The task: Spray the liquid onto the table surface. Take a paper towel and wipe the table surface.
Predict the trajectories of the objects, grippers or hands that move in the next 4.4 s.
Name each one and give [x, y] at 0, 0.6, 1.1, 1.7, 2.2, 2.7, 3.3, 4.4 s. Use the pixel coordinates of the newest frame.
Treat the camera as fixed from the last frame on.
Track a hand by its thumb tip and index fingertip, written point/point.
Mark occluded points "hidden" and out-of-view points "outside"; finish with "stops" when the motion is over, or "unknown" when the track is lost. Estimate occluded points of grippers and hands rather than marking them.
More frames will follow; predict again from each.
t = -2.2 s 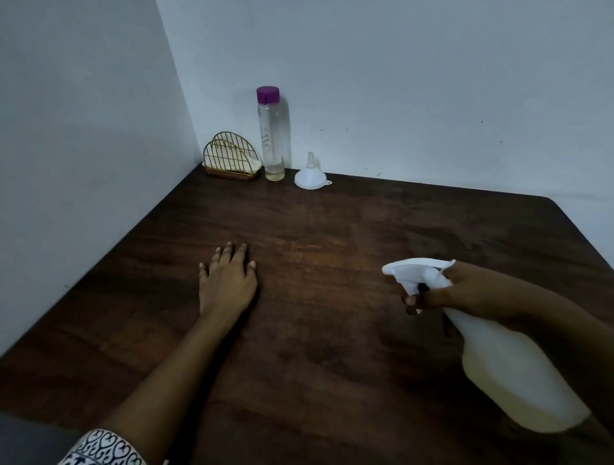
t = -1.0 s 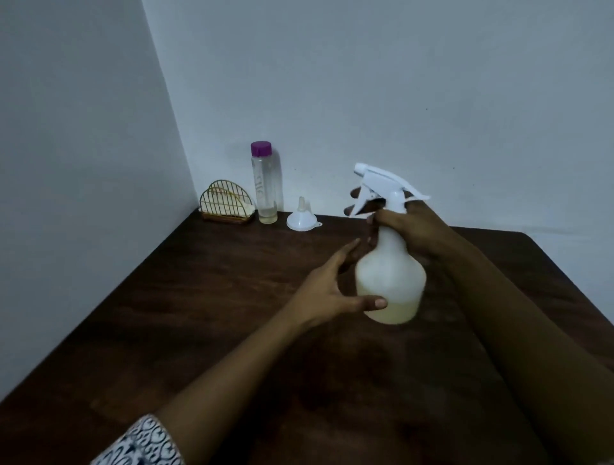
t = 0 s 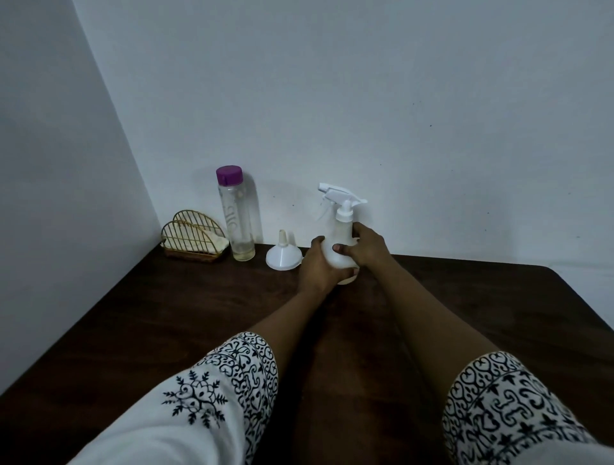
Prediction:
white translucent spray bottle: [340, 242] [338, 233] stops
folded white paper towel: hidden hidden hidden hidden hidden hidden [178, 223] outside
left hand: [360, 270]/[325, 237] [330, 266]/[315, 238] [187, 239]/[187, 198] [152, 249]/[176, 221] [150, 251]/[175, 222] [149, 252]/[175, 222] [150, 243]/[177, 216] outside
right hand: [333, 245]/[345, 229] [330, 234]/[346, 226] [204, 238]/[203, 216] [195, 246]/[197, 232] [192, 256]/[188, 250] [186, 250]/[186, 250] [191, 208]/[190, 207] outside

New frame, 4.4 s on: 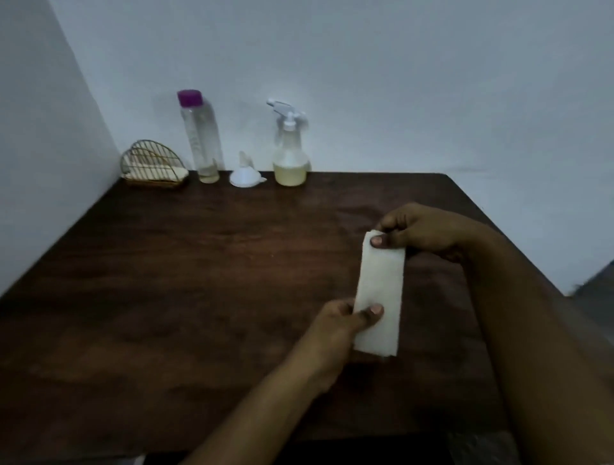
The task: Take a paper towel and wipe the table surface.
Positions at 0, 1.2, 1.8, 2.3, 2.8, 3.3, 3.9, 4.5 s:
folded white paper towel: [381, 292] [454, 307] [444, 268] [415, 240] [393, 221] [407, 216] [343, 212] [279, 208]
left hand: [384, 310]/[389, 309] [273, 297]/[258, 277] [250, 281]/[239, 267] [212, 251]/[204, 242] [187, 230]/[196, 220] [183, 228]/[180, 219] [162, 229]/[167, 217] [110, 235]/[115, 214]
right hand: [372, 240]/[369, 247] [408, 314]/[430, 286] [399, 261]/[432, 252] [371, 233]/[402, 226] [353, 215]/[382, 210] [369, 208]/[398, 207] [303, 207]/[335, 204] [237, 206]/[270, 201]

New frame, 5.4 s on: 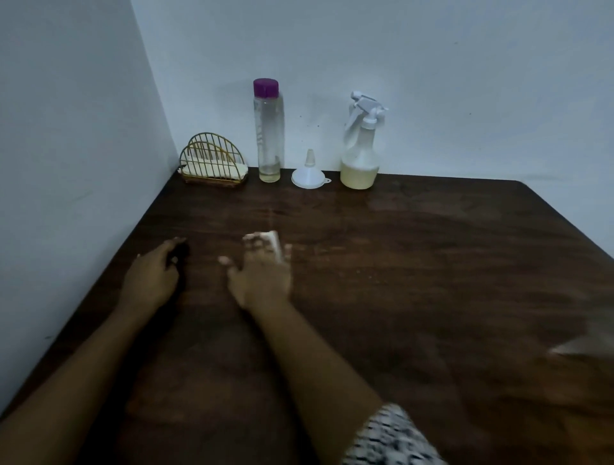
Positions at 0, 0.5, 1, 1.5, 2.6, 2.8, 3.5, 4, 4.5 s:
folded white paper towel: [270, 247] [250, 268] [353, 296] [466, 353] [382, 313] [246, 287] [285, 207] [384, 213] [474, 230]
left hand: [170, 261]/[182, 236] [171, 273]/[183, 248] [170, 288]/[179, 264] [179, 306]/[179, 279] [174, 288]/[175, 271] [170, 273]/[177, 253] [183, 254]/[186, 234] [284, 248]/[284, 230] [331, 257]/[331, 240]
right hand: [228, 256]/[254, 233] [228, 303]/[249, 283] [296, 303]/[334, 275] [399, 348]/[442, 321] [323, 323]/[359, 291] [189, 310]/[217, 272] [246, 209]/[270, 198] [350, 213]/[368, 203] [436, 223]/[456, 219]

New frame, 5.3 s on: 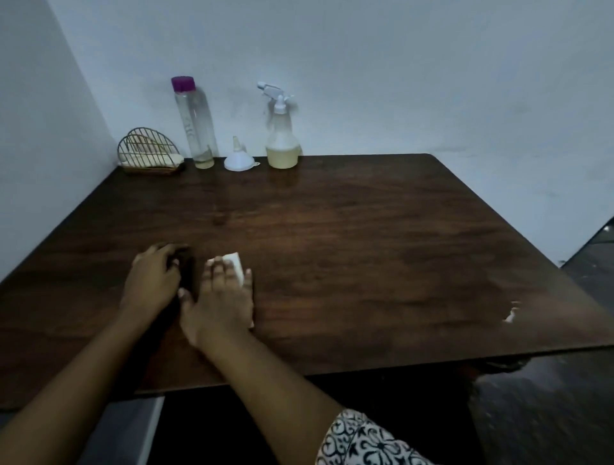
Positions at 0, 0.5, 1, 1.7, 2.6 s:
folded white paper towel: [233, 274] [510, 276] [346, 292] [387, 256] [419, 210]
left hand: [171, 263]/[182, 245] [288, 266]/[288, 251] [310, 258]/[316, 246] [309, 262]/[316, 251] [410, 199]/[414, 202]
right hand: [183, 289]/[215, 258] [479, 276]/[497, 263] [336, 292]/[337, 261] [401, 253]/[391, 241] [426, 205]/[420, 194]

